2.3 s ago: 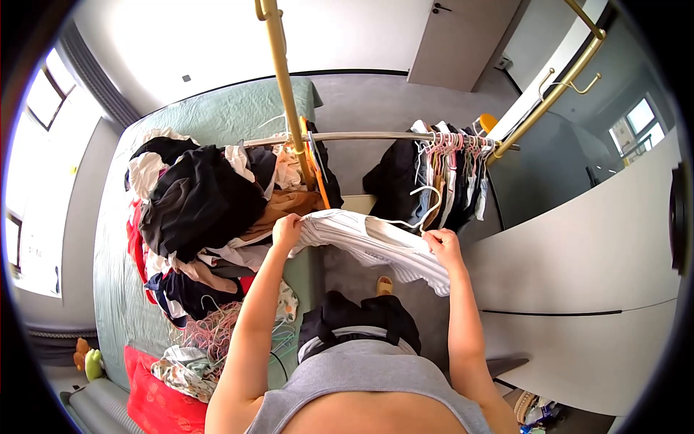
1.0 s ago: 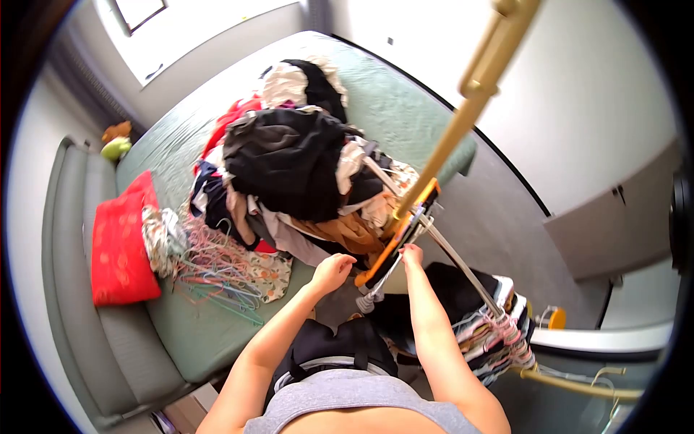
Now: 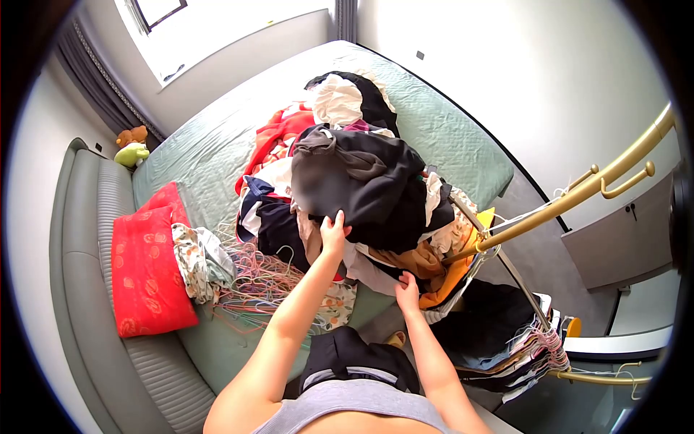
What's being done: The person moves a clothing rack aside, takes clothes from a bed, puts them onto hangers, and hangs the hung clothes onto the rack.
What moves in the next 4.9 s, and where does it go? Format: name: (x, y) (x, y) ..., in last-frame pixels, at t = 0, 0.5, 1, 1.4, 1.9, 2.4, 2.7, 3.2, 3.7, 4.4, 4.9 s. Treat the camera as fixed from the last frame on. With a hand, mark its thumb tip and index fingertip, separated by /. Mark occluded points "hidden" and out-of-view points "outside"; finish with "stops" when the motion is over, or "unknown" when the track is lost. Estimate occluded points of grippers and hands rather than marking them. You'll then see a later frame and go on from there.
black hoodie: (363, 184) (296, 264) (309, 277) (235, 311) (187, 349) (223, 344) (220, 336) (213, 338) (222, 342) (214, 364) (209, 355)
pale green hanger: hidden hidden hidden hidden hidden hidden hidden (275, 301) (265, 322) (244, 337) (225, 321)
left hand: (340, 211)/(341, 214) (233, 302)/(235, 299) (344, 335)/(321, 315) (211, 344)/(213, 331) (177, 364)/(175, 357) (228, 361)/(222, 346) (230, 360)/(218, 347) (214, 355)/(209, 358) (202, 339)/(197, 335) (220, 349)/(212, 338) (190, 343)/(187, 338)
right hand: (396, 284)/(404, 272) (346, 246)/(348, 233) (316, 324)/(311, 328) (312, 311)/(314, 300) (254, 349)/(251, 326) (290, 307)/(291, 299) (294, 285)/(300, 274) (280, 296)/(282, 297) (275, 320)/(274, 312) (237, 334)/(239, 332) (234, 338)/(233, 324)

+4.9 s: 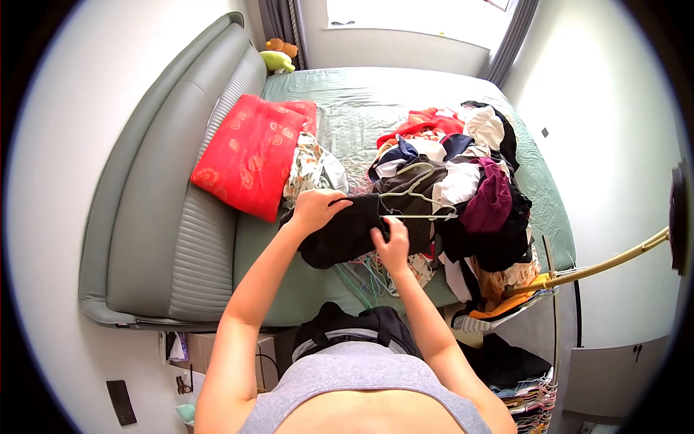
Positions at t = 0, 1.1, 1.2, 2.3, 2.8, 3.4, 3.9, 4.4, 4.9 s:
black hoodie: (342, 231) (352, 229) (349, 231) (516, 340) (495, 390) (515, 355) (528, 361) (523, 371) (513, 362)
pale green hanger: (410, 202) (361, 203) (371, 204) (534, 383) (522, 388) (543, 346) (549, 365) (535, 382) hidden
left hand: (350, 203)/(343, 200) (299, 203)/(289, 201) (308, 203)/(293, 203) (500, 365)/(508, 356) (497, 371)/(505, 359) (517, 343)/(519, 344) (529, 353)/(531, 354) (527, 370)/(529, 370) (520, 364)/(521, 363)
right hand: (377, 230)/(387, 217) (425, 231)/(435, 228) (404, 238)/(415, 233) (520, 385)/(512, 390) (503, 405)/(498, 403) (526, 354)/(527, 350) (537, 364)/(537, 361) (528, 382)/(520, 388) (527, 385)/(520, 390)

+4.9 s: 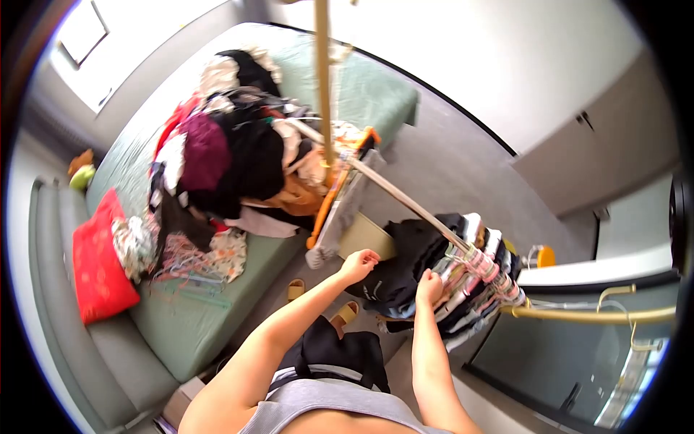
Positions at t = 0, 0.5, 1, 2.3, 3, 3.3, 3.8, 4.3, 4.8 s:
maroon top: (204, 152) (204, 152) (204, 143) (184, 224) (158, 296) (146, 312) (137, 317) (148, 338) (135, 332)
pink wire hanger: hidden hidden hidden hidden hidden hidden (140, 301) (140, 301) (155, 290)
left hand: (374, 262)/(377, 259) (231, 233)/(233, 230) (194, 165)/(195, 164) (152, 243)/(156, 242) (119, 296)/(120, 290) (110, 322)/(109, 316) (133, 322)/(131, 318) (123, 347)/(125, 346) (134, 350)/(131, 346)
right hand: (427, 268)/(427, 277) (273, 231)/(282, 242) (226, 216)/(233, 214) (194, 196)/(191, 204) (161, 273)/(175, 267) (165, 291)/(166, 290) (127, 336)/(126, 333) (170, 312)/(169, 309) (184, 291)/(181, 286)

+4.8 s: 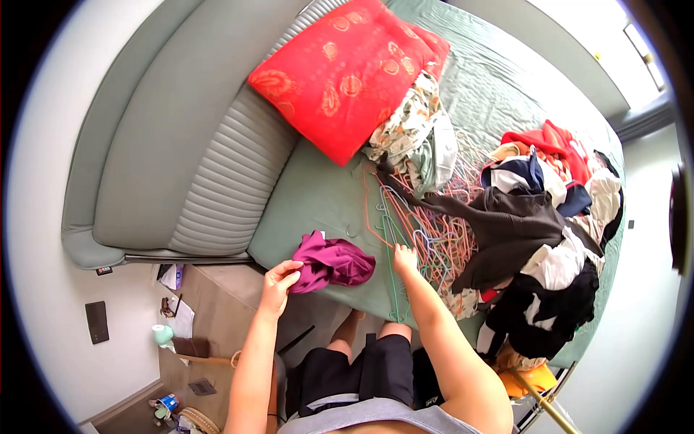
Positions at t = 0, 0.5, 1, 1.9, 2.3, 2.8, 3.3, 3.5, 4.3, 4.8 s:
maroon top: (331, 263) (322, 270) (338, 295) (358, 283) (379, 304) (434, 363) outside outside outside (489, 430)
pink wire hanger: (382, 212) (371, 248) (386, 313) (463, 307) (398, 306) (451, 341) outside outside outside outside
left hand: (299, 275)/(299, 263) (280, 244)/(282, 235) (330, 276)/(348, 261) (330, 324)/(332, 319) (310, 309)/(312, 305) (395, 328)/(397, 327) (476, 405)/(483, 408) (480, 414)/(482, 410) outside outside
right hand: (396, 257)/(399, 245) (421, 282)/(423, 275) (431, 330)/(437, 325) (403, 293)/(401, 276) (457, 314)/(464, 313) (463, 398)/(475, 396) outside outside outside outside

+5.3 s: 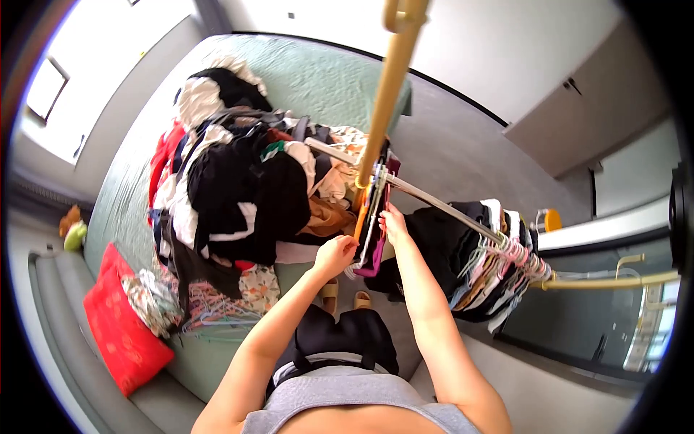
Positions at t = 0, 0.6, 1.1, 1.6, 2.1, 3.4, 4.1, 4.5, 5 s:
black long-sleeved top: (226, 179) (226, 179) (229, 172) (242, 200) (259, 213) (203, 364) (195, 373) (202, 378) (199, 389)
left hand: (355, 249)/(355, 245) (279, 257)/(276, 255) (210, 203)/(203, 198) (243, 263)/(245, 255) (246, 258)/(239, 236) (190, 378)/(186, 371) (158, 398)/(157, 391) (187, 390)/(170, 378) (160, 405)/(159, 402)
right hand: (380, 213)/(382, 200) (336, 241)/(333, 229) (283, 236)/(282, 232) (246, 234)/(237, 233) (300, 275)/(300, 263) (179, 370)/(179, 370) (199, 346)/(203, 342) (179, 374)/(183, 377) (203, 375)/(194, 372)

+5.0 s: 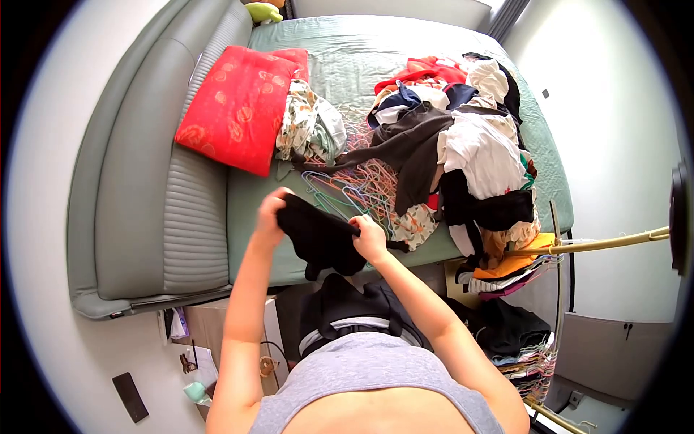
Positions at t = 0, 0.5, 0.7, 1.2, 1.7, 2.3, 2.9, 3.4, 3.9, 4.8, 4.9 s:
black long-sleeved top: (322, 237) (323, 223) (328, 212) (324, 208) (325, 214) (336, 204) (348, 207) (333, 211) (328, 224) (296, 222) (301, 225)
pink wire hanger: hidden hidden hidden (372, 185) (372, 195) (382, 208) (402, 188) (387, 196) (335, 202) (316, 173) (314, 185)
small light blue hanger: (356, 199) (356, 199) (356, 199) (363, 210) (355, 204) (354, 204) (335, 183) (349, 167) stops
left hand: (283, 203)/(289, 200) (293, 224)/(300, 218) (305, 214)/(308, 213) (298, 210)/(301, 207) (306, 215)/(307, 212) (350, 199)/(339, 210) (331, 167)/(331, 178) (302, 173)/(304, 166) (319, 189)/(316, 185) (252, 195)/(246, 194) (247, 206)/(242, 206)
right hand: (357, 234)/(353, 221) (376, 220)/(373, 216) (388, 200)/(387, 196) (376, 195)/(383, 195) (387, 178)/(383, 176) (399, 184)/(394, 181) (408, 202)/(407, 197) (412, 205)/(410, 203) (359, 201)/(358, 199) (351, 224)/(355, 218) (362, 220)/(366, 212)

